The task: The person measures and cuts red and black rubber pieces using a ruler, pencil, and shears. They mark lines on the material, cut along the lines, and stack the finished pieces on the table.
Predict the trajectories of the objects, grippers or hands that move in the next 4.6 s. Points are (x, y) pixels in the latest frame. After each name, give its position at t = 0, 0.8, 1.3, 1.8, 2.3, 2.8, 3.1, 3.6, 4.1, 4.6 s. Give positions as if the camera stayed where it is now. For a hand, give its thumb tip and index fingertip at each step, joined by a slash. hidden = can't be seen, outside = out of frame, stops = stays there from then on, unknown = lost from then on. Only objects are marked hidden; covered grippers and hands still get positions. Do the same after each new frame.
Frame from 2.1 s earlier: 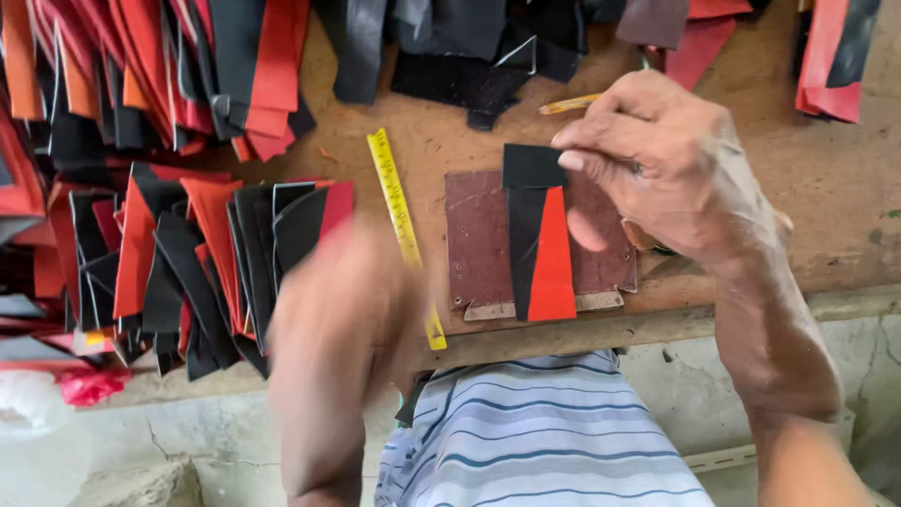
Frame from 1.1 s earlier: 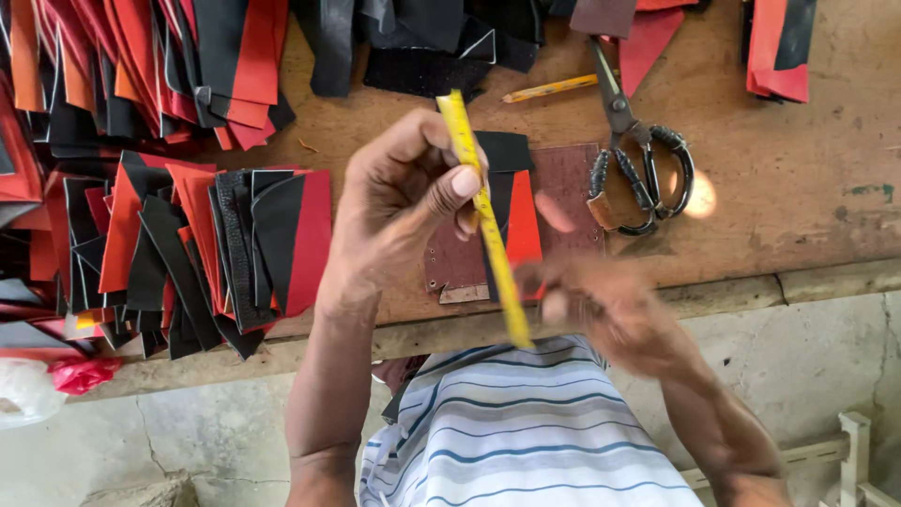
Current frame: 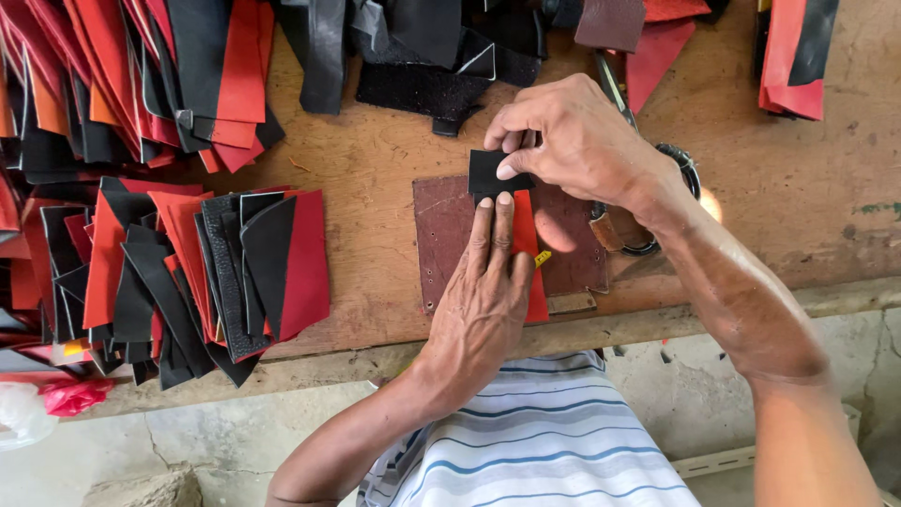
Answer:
yellow tape-measure ruler strip: (541, 259) (539, 259) (536, 256) (534, 274) (649, 300) (575, 216) (521, 247) stops
left hand: (507, 285)/(509, 254) (505, 278)/(511, 243) (506, 266)/(511, 241) (488, 275)/(517, 217) (493, 263)/(516, 198) (518, 254)/(513, 211) (513, 264)/(521, 203) (494, 258)/(524, 198) stops
right hand: (503, 171)/(492, 142) (503, 165)/(493, 145) (557, 248)/(536, 223) (653, 255)/(634, 239) (777, 319)/(767, 308) (613, 334)/(606, 321) (552, 349)/(547, 339) (543, 351)/(539, 343) stops

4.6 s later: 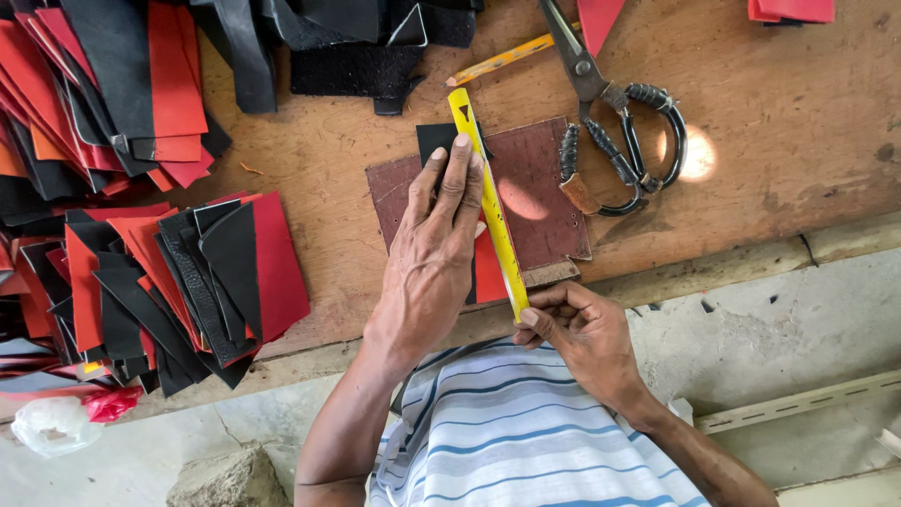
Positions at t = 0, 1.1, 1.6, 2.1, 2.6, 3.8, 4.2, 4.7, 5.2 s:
yellow tape-measure ruler strip: (491, 207) (491, 207) (490, 211) (490, 209) (490, 211) (490, 208) (489, 207) (492, 207) (519, 198)
yellow-orange pencil: (503, 59) (503, 59) (515, 29) (578, 81) (530, 64) (541, 100) (536, 64) (537, 222) (575, 249)
left hand: (452, 228)/(474, 158) (493, 234)/(470, 157) (489, 236)/(469, 156) (497, 238)/(471, 157) (490, 235)/(467, 157) (491, 228)/(472, 152) (490, 227)/(472, 152) (461, 223)/(470, 150) (477, 221)/(464, 153)
right hand: (527, 316)/(524, 306) (583, 277)/(580, 263) (525, 33)/(542, 13) (556, 92)/(555, 63) (486, 77)/(495, 69) (500, 121)/(515, 103) (489, 83)/(507, 66) (524, 247)/(547, 229) (536, 280)/(562, 273)

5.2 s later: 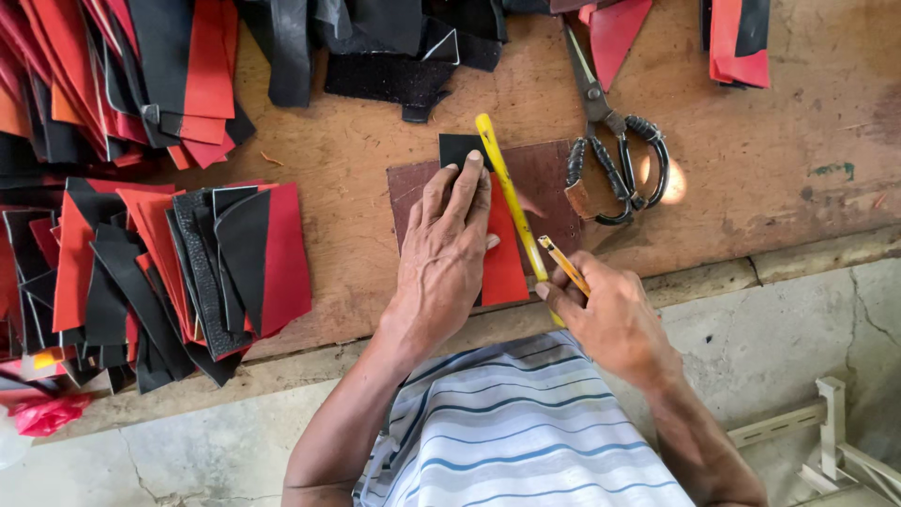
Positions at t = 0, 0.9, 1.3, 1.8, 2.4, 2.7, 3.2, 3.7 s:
yellow tape-measure ruler strip: (521, 221) (506, 223) (507, 223) (503, 230) (478, 236) (474, 239) (437, 228) (443, 226)
yellow-orange pencil: (567, 268) (591, 131) stops
left hand: (488, 237)/(482, 175) (491, 240)/(493, 171) (488, 244)/(478, 174) (492, 248)/(477, 185) (457, 206)/(432, 143) (449, 191)/(431, 159) (441, 201)/(434, 173) (450, 245)/(431, 131)
right hand: (537, 292)/(557, 289) (502, 199)/(494, 167) (507, 206)/(490, 169) (512, 207)/(494, 181) (509, 206)/(497, 179) (509, 208)/(495, 184) (515, 211)/(474, 177) (488, 225)/(472, 175)

